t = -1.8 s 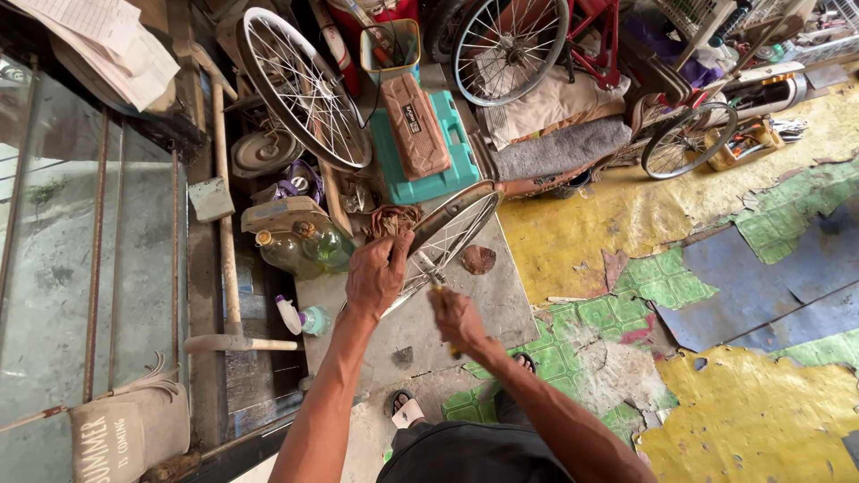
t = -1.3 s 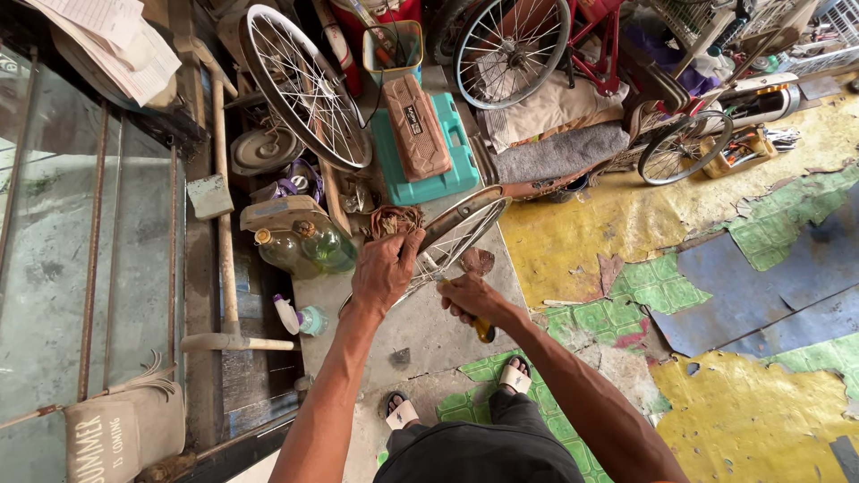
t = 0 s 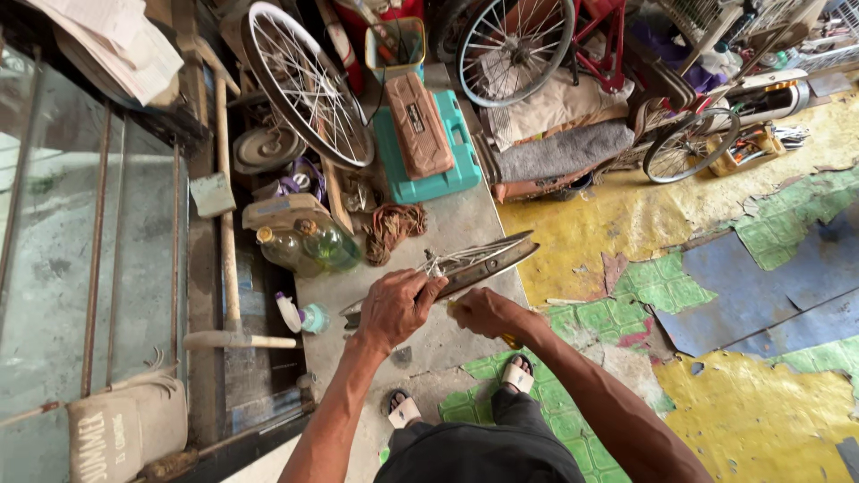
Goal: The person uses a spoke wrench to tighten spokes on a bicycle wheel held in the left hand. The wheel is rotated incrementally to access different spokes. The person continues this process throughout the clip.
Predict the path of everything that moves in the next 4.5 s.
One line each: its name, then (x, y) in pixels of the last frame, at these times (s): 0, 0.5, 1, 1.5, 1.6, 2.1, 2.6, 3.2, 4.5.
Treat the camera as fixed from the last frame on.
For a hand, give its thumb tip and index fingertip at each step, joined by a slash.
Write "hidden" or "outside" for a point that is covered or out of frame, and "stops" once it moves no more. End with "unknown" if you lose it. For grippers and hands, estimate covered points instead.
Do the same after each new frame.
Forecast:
small rusty spoked bicycle wheel without tire: (438, 279) (441, 282) (440, 280) (436, 275) (435, 273) (433, 265) (428, 258) stops
yellow-handled hand tool: (486, 325) (480, 319) (472, 321) (464, 322) (467, 317) (467, 311) (456, 303) hidden (468, 297)
left hand: (444, 282)/(427, 293) (450, 286)/(428, 302) (449, 280)/(424, 297) (441, 270)/(423, 288) (440, 266)/(424, 282) (436, 252)/(415, 275) (420, 234)/(417, 254) (426, 239)/(416, 267) (434, 235)/(430, 229)
right hand: (453, 310)/(463, 318) (459, 311)/(460, 313) (449, 309)/(453, 311) (447, 310)/(450, 312) (446, 306)/(450, 305) (444, 301)/(451, 298) (433, 290)/(444, 295) (429, 295)/(427, 298) (450, 282)/(461, 289)

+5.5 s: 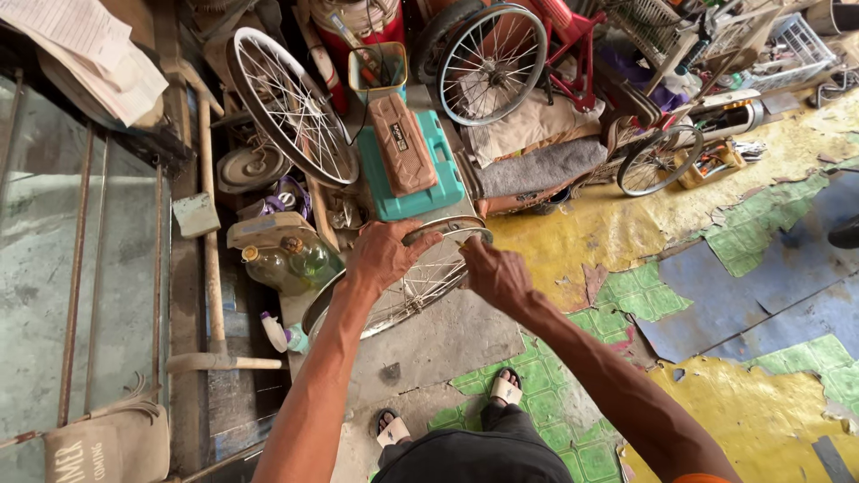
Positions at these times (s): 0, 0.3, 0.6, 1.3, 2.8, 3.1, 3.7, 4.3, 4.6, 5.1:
small rusty spoked bicycle wheel without tire: (399, 276) (401, 276) (402, 278) (411, 283) (415, 277) (415, 277) (416, 276) (428, 293) (423, 285) (395, 282)
yellow-handled hand tool: (481, 262) (469, 293) hidden hidden hidden hidden hidden hidden hidden (451, 298)
left hand: (443, 239)/(422, 229) (448, 240)/(427, 229) (450, 240)/(430, 229) (451, 229)/(433, 229) (454, 227)/(433, 238) (456, 227)/(434, 238) (455, 227)/(430, 238) (480, 241)/(461, 251) (464, 235)/(443, 241) (434, 240)/(409, 237)
right hand: (465, 257)/(469, 254) (454, 282)/(453, 278) (457, 280)/(460, 289) (470, 252)/(476, 259) (455, 296)/(460, 307) (459, 287)/(463, 297) (453, 287)/(459, 290) (451, 311)/(457, 306) (452, 298)/(457, 300) (429, 296)/(435, 293)

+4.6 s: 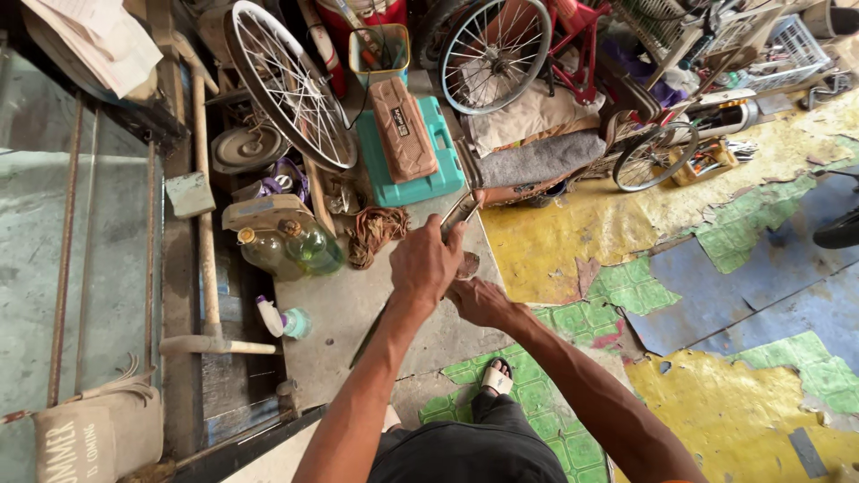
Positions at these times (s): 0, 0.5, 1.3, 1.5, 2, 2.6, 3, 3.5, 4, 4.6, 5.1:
small rusty spoked bicycle wheel without tire: (420, 274) (393, 269) (380, 269) stops
yellow-handled hand tool: hidden (446, 287) (427, 286) (429, 290) (424, 298) (424, 299) (429, 296) (426, 296) (433, 293) (395, 301) (395, 303)
left hand: (464, 224)/(441, 230) (434, 228)/(408, 225) (397, 233)/(376, 227) (387, 230)/(370, 219) (385, 236)/(365, 223) (390, 236)/(370, 225) (384, 235)/(366, 227) (380, 243)/(364, 228) (382, 241)/(355, 242) (407, 226)/(386, 215) (407, 225)/(386, 216)
right hand: (448, 287)/(452, 290) (425, 285)/(431, 283) (410, 288)/(415, 290) (404, 287)/(411, 284) (404, 292)/(410, 291) (405, 297)/(414, 292) (408, 290)/(417, 289) (405, 286)/(415, 289) (415, 286)/(425, 289) (399, 263)/(389, 280) (398, 264)/(388, 282)

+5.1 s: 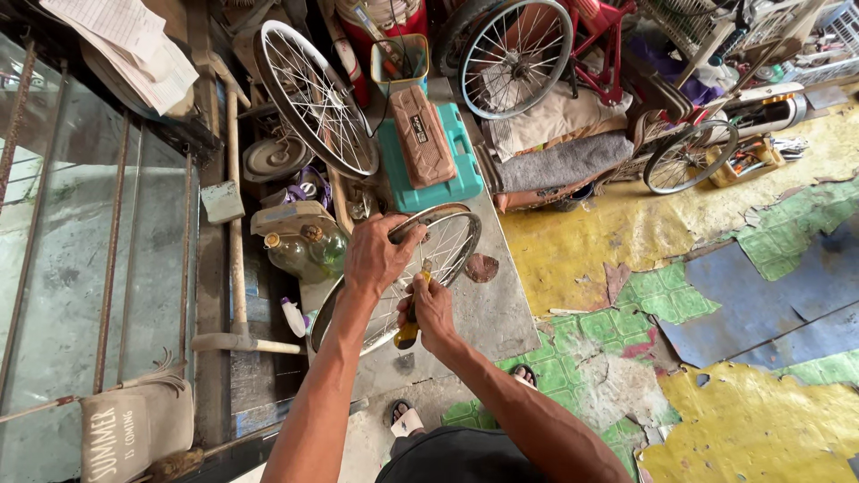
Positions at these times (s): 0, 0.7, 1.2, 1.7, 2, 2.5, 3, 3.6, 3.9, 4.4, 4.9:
yellow-handled hand tool: (415, 306) (401, 283) (408, 301) (411, 318) (405, 296) (410, 287) (443, 290) (442, 313) (439, 299) (427, 306) (419, 313)
left hand: (426, 229)/(405, 221) (423, 225)/(403, 222) (421, 225)/(399, 218) (425, 224)/(400, 220) (423, 226)/(402, 229) (423, 224)/(400, 219) (420, 239)/(404, 228) (415, 257)/(396, 237) (409, 257)/(391, 239) (411, 260)/(392, 241) (416, 256)/(393, 237)
right hand: (418, 268)/(408, 286) (410, 251)/(396, 265) (412, 271)/(403, 292) (414, 281)/(407, 299) (411, 269)/(401, 287) (415, 257)/(407, 275) (429, 264)/(426, 286) (419, 288)/(422, 313) (427, 274)/(424, 300) (417, 278)/(411, 302) (410, 291)/(417, 303)

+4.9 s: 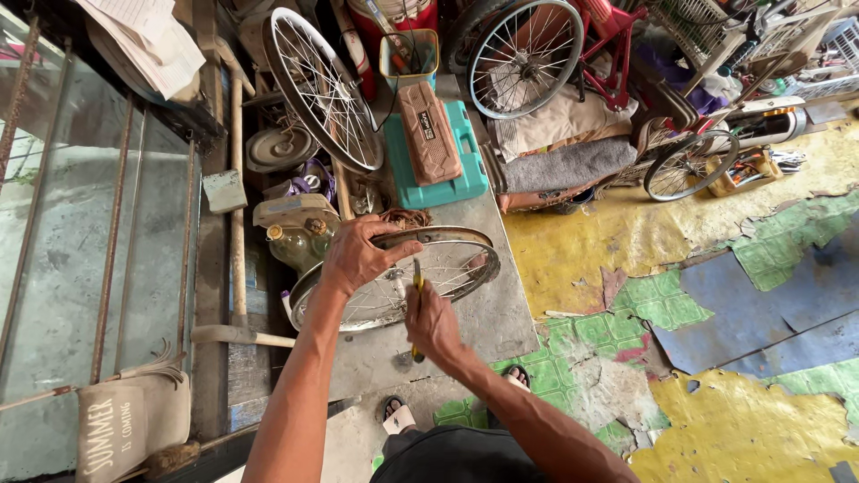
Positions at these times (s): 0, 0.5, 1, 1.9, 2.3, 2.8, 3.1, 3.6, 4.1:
yellow-handled hand tool: (417, 311) (425, 322) (444, 325) (457, 283) (455, 282) (447, 310) (455, 323) (431, 338) (424, 345)
left hand: (418, 254)/(395, 233) (428, 250)/(403, 233) (440, 241)/(409, 223) (431, 254)/(409, 231) (430, 257)/(409, 233) (424, 254)/(403, 230) stops
right hand: (410, 288)/(416, 301) (416, 295)/(420, 306) (428, 303)/(433, 315) (439, 278)/(446, 281) (439, 273)/(446, 274) (430, 302)/(439, 302) (435, 309)/(444, 313) (410, 313)/(418, 323) (410, 314)/(408, 330)

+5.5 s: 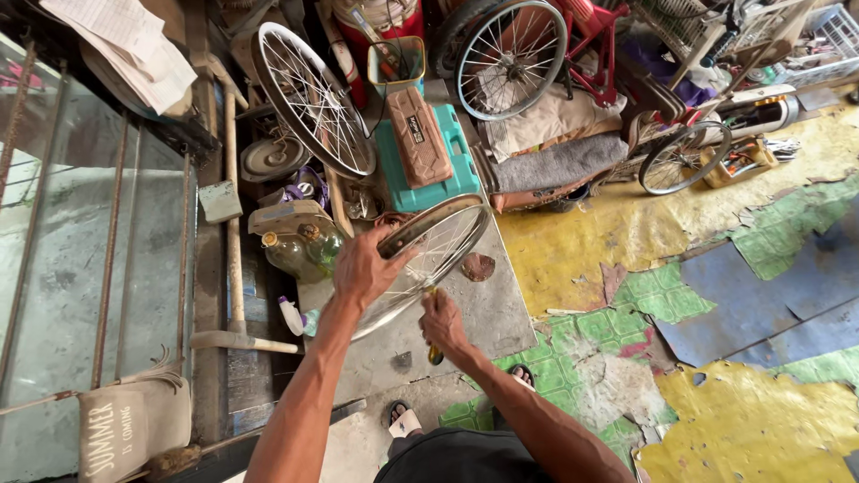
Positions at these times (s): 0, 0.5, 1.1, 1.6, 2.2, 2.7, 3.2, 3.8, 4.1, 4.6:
yellow-handled hand tool: (434, 326) (436, 318) (455, 318) (467, 318) (445, 323) (448, 317) (447, 305) (460, 298) stops
left hand: (415, 253)/(393, 232) (422, 241)/(396, 235) (427, 250)/(396, 251) (431, 247)/(398, 241) (433, 235)/(406, 242) stops
right hand: (424, 289)/(423, 304) (423, 287)/(427, 296) (435, 296)/(439, 309) (441, 309)/(444, 317) (444, 286)/(433, 301) (437, 288)/(441, 301) (435, 295)/(443, 301) (447, 287)/(454, 300) (445, 290)/(454, 299) (450, 294)/(457, 304)

